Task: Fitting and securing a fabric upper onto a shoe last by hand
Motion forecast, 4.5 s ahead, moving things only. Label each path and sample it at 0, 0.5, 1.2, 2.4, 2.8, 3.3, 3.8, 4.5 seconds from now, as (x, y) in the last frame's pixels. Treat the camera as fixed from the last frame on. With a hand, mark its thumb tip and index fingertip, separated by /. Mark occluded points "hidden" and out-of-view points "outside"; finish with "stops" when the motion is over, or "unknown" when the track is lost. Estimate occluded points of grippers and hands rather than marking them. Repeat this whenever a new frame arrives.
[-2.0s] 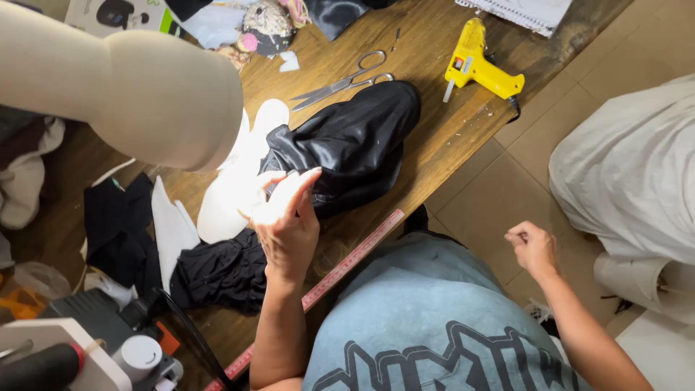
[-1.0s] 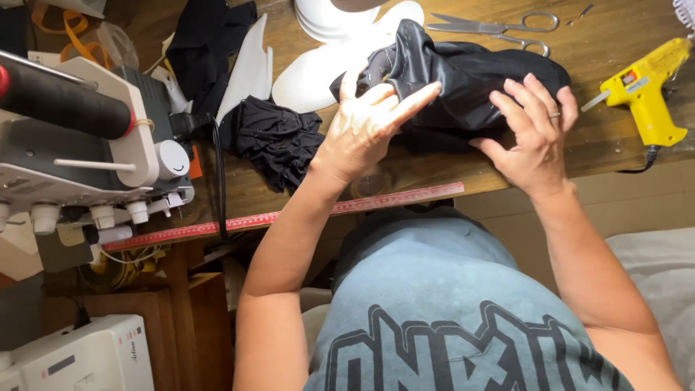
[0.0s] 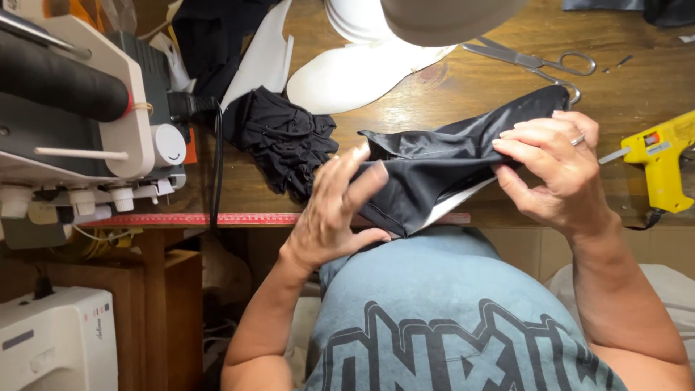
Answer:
shoe covered in black satin fabric: (462, 157) (453, 163) (453, 160) (467, 154) (466, 155) (460, 159) (462, 155) (483, 168)
left hand: (393, 235)/(379, 174) (344, 183)/(347, 184) (375, 157)/(382, 138) (392, 166)/(394, 140) (394, 159)/(385, 168) (392, 147)/(382, 122) (391, 135)/(375, 143) (427, 184)/(402, 185)
right hand: (498, 157)/(499, 148) (505, 157)/(510, 142) (481, 152)/(493, 126) (504, 143)/(509, 135) (516, 145)/(515, 154) (503, 145)/(513, 152) (498, 124)/(517, 127) (522, 167)/(529, 167)

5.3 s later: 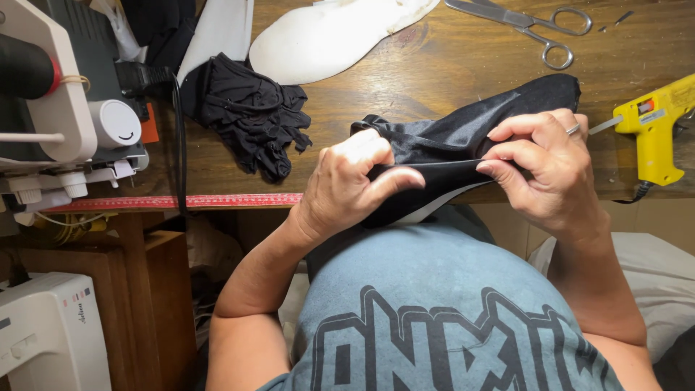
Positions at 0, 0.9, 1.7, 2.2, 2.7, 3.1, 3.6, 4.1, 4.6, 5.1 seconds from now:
shoe covered in black satin fabric: (456, 147) (435, 166) (438, 151) (448, 143) (480, 133) (483, 140) (453, 139) (453, 161) (433, 164) (431, 156)
left hand: (419, 180)/(383, 172) (429, 215)/(413, 225) (401, 201)/(414, 211) (425, 189)/(454, 171) (449, 172)/(479, 130) (445, 157)/(459, 159) (427, 163)/(460, 149) (455, 177)/(486, 162) (351, 157)/(362, 167) (313, 173)/(322, 177)
right hand: (479, 157)/(491, 158) (474, 170)/(474, 167) (445, 163)/(448, 162) (456, 166)/(458, 166) (461, 165)/(456, 162) (457, 161)/(448, 162) (433, 145)/(436, 150) (428, 157)/(435, 160) (449, 155)/(454, 160) (456, 148)/(461, 171)

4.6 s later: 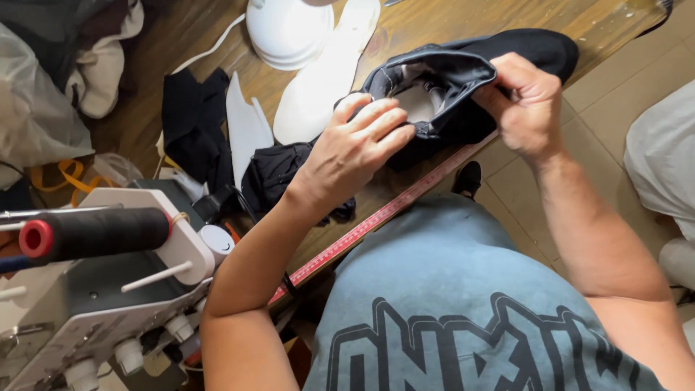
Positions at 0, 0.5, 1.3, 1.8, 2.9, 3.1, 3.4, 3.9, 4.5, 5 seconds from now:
shoe covered in black satin fabric: (462, 92) (455, 97) (456, 99) (459, 93) (451, 82) (445, 84) (452, 81) (471, 80) (407, 39) (427, 6)
left hand: (396, 131)/(410, 131) (374, 186)/(383, 182) (390, 133)/(361, 130) (422, 134)/(393, 124) (434, 121)/(429, 92) (436, 124)/(428, 89) (441, 117)/(434, 111) (420, 90)/(406, 97) (355, 96)/(351, 98) (400, 75)/(401, 85)
right hand: (469, 83)/(476, 85) (470, 75)/(488, 89) (472, 80)/(483, 84) (470, 74)/(476, 73) (450, 93)/(440, 84) (459, 91)/(449, 95) (462, 89)/(450, 97) (491, 110)/(501, 83) (427, 71)/(430, 36) (429, 65)/(426, 43)

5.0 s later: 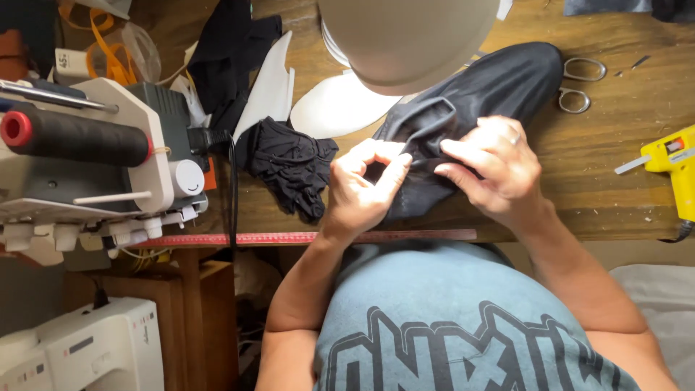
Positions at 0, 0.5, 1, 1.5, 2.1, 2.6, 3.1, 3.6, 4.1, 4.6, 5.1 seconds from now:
shoe covered in black satin fabric: (467, 117) (485, 128) (489, 132) (482, 131) (480, 137) (482, 137) (481, 138) (480, 133) (473, 145) (467, 155) (485, 203)
left hand: (407, 158)/(402, 167) (437, 189)/(429, 194) (451, 193)/(439, 204) (439, 194)/(444, 169) (438, 196)/(447, 174) (440, 211)/(449, 175) (441, 209)/(449, 175) (425, 193)/(434, 178) (394, 191)/(400, 197) (387, 176)/(388, 188) (368, 169)/(346, 176)
right hand: (437, 164)/(444, 149) (458, 192)/(460, 187) (467, 195)/(466, 191) (456, 183)/(459, 188) (435, 197)/(439, 188) (442, 201)/(444, 201) (441, 200)/(442, 199) (461, 183)/(476, 181) (451, 182)/(460, 178) (488, 185)/(530, 141) (569, 246)/(572, 173)

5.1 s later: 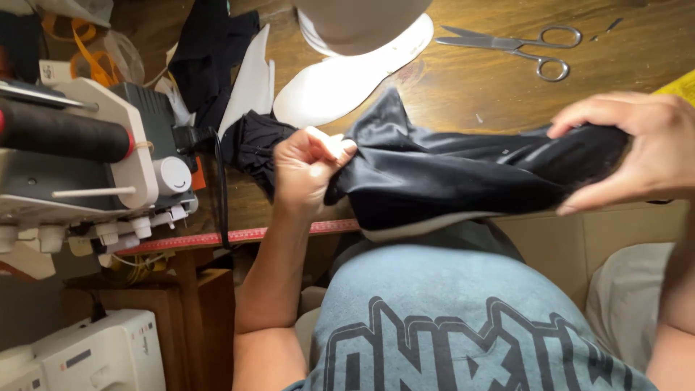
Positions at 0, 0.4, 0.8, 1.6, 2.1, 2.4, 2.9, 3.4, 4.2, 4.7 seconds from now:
shoe covered in black satin fabric: (472, 174) (451, 173) (449, 165) (444, 163) (445, 162) (441, 163) (449, 167) (453, 170) (456, 170) (470, 175)
left hand: (354, 150)/(332, 158) (361, 156)/(342, 164) (357, 157)/(338, 159) (357, 160)/(338, 158) (356, 162)/(338, 159) (356, 159)/(334, 157) (354, 158)/(333, 157) (354, 155)/(334, 156) (356, 156)/(335, 155) (388, 187)/(371, 195)
right hand: (560, 211)/(557, 136) (500, 208)/(500, 140) (434, 169)/(442, 168) (403, 166)/(412, 163) (413, 175)/(427, 178) (432, 180)/(444, 170) (474, 175)/(489, 169) (497, 167)/(509, 164) (539, 183)/(564, 139) (529, 212)/(562, 176)

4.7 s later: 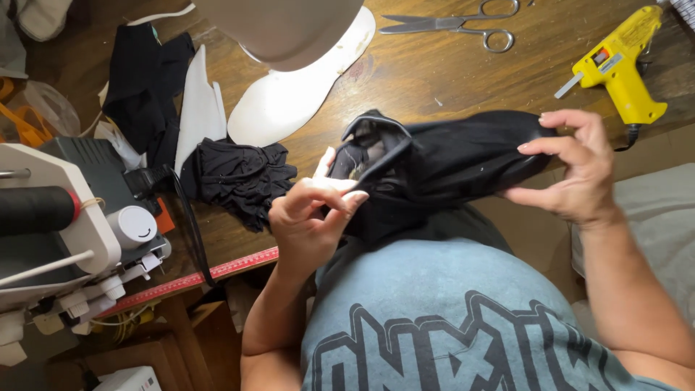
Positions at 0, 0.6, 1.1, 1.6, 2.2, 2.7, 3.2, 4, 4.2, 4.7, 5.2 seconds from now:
shoe covered in black satin fabric: (440, 165) (422, 143) (416, 143) (411, 137) (406, 144) (392, 140) (388, 142) (399, 139) (401, 141) (405, 141) (408, 138)
left hand: (361, 197)/(345, 209) (372, 211)/(361, 220) (360, 192)/(338, 193) (357, 182)/(335, 180) (354, 185)/(330, 186) (349, 178)/(321, 175) (348, 178)/(321, 170) (347, 177)/(318, 161) (349, 180)/(318, 164) (351, 183)/(322, 164) (353, 181)/(333, 150)
right hand: (503, 187)/(527, 147) (501, 127)/(524, 96) (435, 188)/(440, 180) (406, 162)/(412, 157) outside unknown

